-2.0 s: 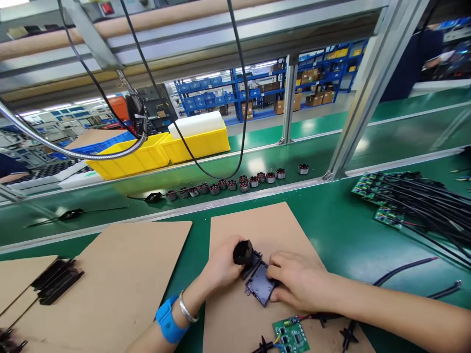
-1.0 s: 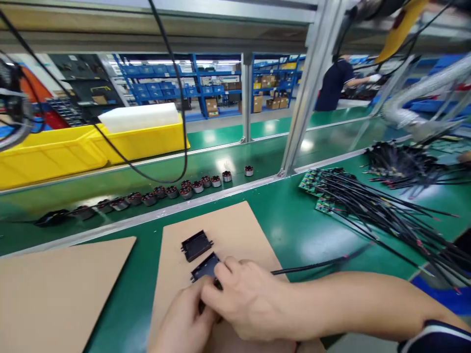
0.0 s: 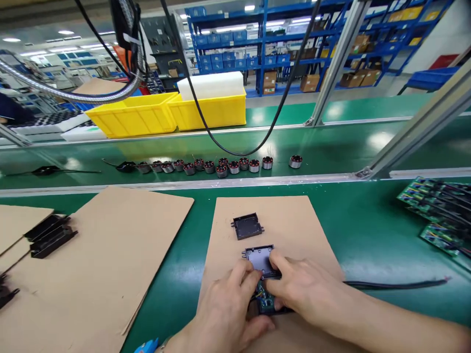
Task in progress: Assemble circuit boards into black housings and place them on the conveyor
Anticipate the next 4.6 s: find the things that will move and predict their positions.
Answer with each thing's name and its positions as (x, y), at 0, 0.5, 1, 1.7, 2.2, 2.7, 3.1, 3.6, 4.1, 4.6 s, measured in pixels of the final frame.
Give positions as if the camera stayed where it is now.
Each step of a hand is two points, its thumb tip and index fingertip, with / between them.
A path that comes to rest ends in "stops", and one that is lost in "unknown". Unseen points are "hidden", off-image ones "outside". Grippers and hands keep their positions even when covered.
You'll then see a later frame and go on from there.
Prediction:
black plastic housing: (266, 299) (277, 294) (288, 289) (283, 299) (291, 303) (288, 296) (286, 293) (290, 298) (298, 312) (286, 320)
green circuit board with cables: (265, 299) (268, 299) (274, 299) (270, 298) (282, 306) (283, 299) (283, 301) (285, 301) (295, 312) (281, 316)
left hand: (265, 325)/(261, 277) (246, 296)/(254, 296) (253, 297)/(264, 292) (239, 308)/(253, 294) (248, 304)/(260, 297) (271, 331)/(282, 310) (267, 321)/(282, 307) (261, 336)/(286, 298) (272, 337)/(290, 301) (223, 309)/(229, 314)
right hand: (280, 295)/(281, 297) (284, 295)/(281, 297) (291, 296)/(280, 296) (271, 291)/(268, 280) (264, 298)/(267, 278) (323, 301)/(314, 309) (320, 313)/(301, 314) (310, 304)/(301, 306) (302, 306)/(299, 313) (325, 297)/(305, 301)

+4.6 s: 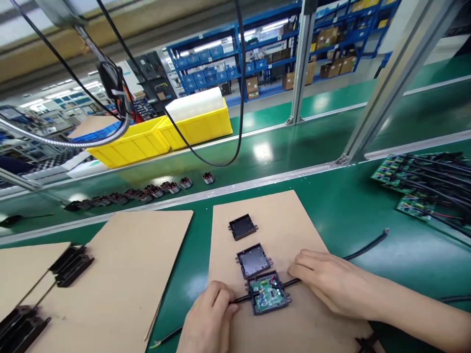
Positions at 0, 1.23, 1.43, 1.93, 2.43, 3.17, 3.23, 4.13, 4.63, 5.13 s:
black plastic housing: (267, 293) (214, 180) stops
black plastic housing: (253, 261) (253, 261) (253, 261) (253, 261) (264, 284) (267, 292) (267, 293) (266, 295) stops
green circuit board with cables: (267, 293) (214, 180) stops
green circuit board with cables: hidden hidden (295, 335) (279, 318) (261, 284) (263, 286) (263, 286) (270, 286) (266, 289) (269, 294)
left hand: (227, 301)/(233, 305) (277, 312)/(274, 271) (295, 337)/(291, 324) (274, 318)/(270, 295) (258, 296)/(258, 272) (253, 311)/(256, 280) (247, 305)/(253, 282) (241, 299)/(251, 289) (240, 302)/(249, 300) (247, 295)/(254, 300)

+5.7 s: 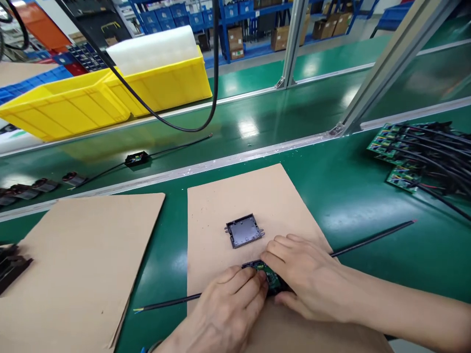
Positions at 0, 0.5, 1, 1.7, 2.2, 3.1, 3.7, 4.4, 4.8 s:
black plastic housing: (263, 277) (267, 276) (266, 276) (273, 272) (277, 278) (264, 283) (265, 278) (268, 280) (214, 158)
green circuit board with cables: (266, 277) (268, 274) (265, 273) (275, 265) (282, 273) (263, 284) (264, 272) (268, 281) (214, 158)
left hand: (252, 304)/(272, 286) (258, 302)/(269, 291) (259, 300)/(269, 292) (252, 294)/(276, 267) (259, 304)/(278, 276) (256, 306)/(262, 295) (266, 301)/(277, 279) (220, 293)/(227, 280) (178, 166)/(180, 168)
right hand: (278, 297)/(268, 273) (302, 282)/(287, 261) (291, 277)/(299, 292) (293, 271)/(303, 290) unknown

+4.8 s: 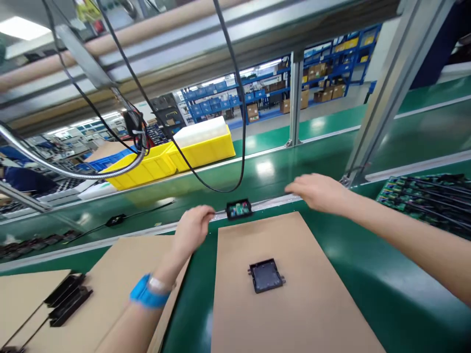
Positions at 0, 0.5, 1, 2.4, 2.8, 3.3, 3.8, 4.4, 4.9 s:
black plastic housing: (238, 209) (187, 213) stops
black plastic housing: (266, 276) hidden hidden outside stops
green circuit board with cables: (238, 209) (187, 213) stops
black plastic housing: hidden outside outside hidden (236, 239) (246, 241) (258, 243) (257, 247) (256, 250)
black plastic housing: hidden outside outside hidden (241, 256) (252, 262) (264, 269) stops
black plastic housing: (66, 290) (66, 290) (66, 290) (243, 241) (250, 283) hidden hidden (277, 304) (277, 304)
black plastic housing: (71, 306) (71, 306) (71, 306) (248, 261) (266, 313) hidden hidden hidden (290, 340)
bunch of wired circuit boards: hidden hidden hidden hidden hidden (452, 187) (459, 185) (380, 230) (331, 206)
left hand: (213, 215)/(213, 216) (137, 286)/(135, 276) outside unknown

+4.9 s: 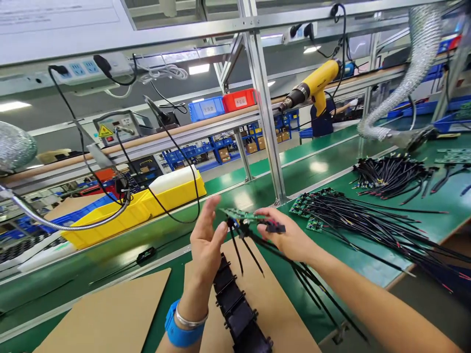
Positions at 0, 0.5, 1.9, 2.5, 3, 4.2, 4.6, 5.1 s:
bunch of wired circuit boards: (240, 216) (226, 214) (252, 299) (259, 331) (251, 324) stops
green circuit board with cables: hidden hidden hidden (239, 281) (219, 280) stops
right hand: (257, 229)/(254, 217) (244, 245)/(244, 232) (241, 288)/(238, 280) (245, 283)/(244, 281) (230, 274)/(231, 272) (224, 275)/(222, 277) (225, 278)/(222, 278) (226, 281)/(222, 279)

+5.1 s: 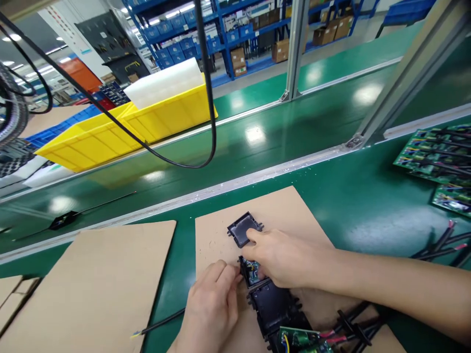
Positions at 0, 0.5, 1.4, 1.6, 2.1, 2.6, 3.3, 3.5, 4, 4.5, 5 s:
green circuit board with cables: (254, 271) (254, 267) (265, 269) (261, 267) (258, 266) (258, 267) (258, 268) (258, 267) (261, 268) (257, 267) (257, 275)
left hand: (232, 277)/(242, 281) (227, 285)/(241, 280) (254, 303)/(275, 279) (253, 301)/(269, 279) (243, 303)/(265, 277) (242, 304)/(266, 277) (242, 304)/(264, 279) (242, 305)/(263, 279) (247, 306)/(269, 273) (248, 296)/(263, 257) (242, 295)/(252, 254)
right hand: (263, 267)/(255, 264) (255, 265)/(248, 248) (278, 295)/(260, 254) (278, 281)/(265, 259) (287, 260)/(289, 259) (279, 262)/(281, 270) (272, 253)/(283, 267) (276, 251)/(285, 266) (280, 255)/(278, 260) (278, 254)/(281, 264) (277, 258)/(272, 260)

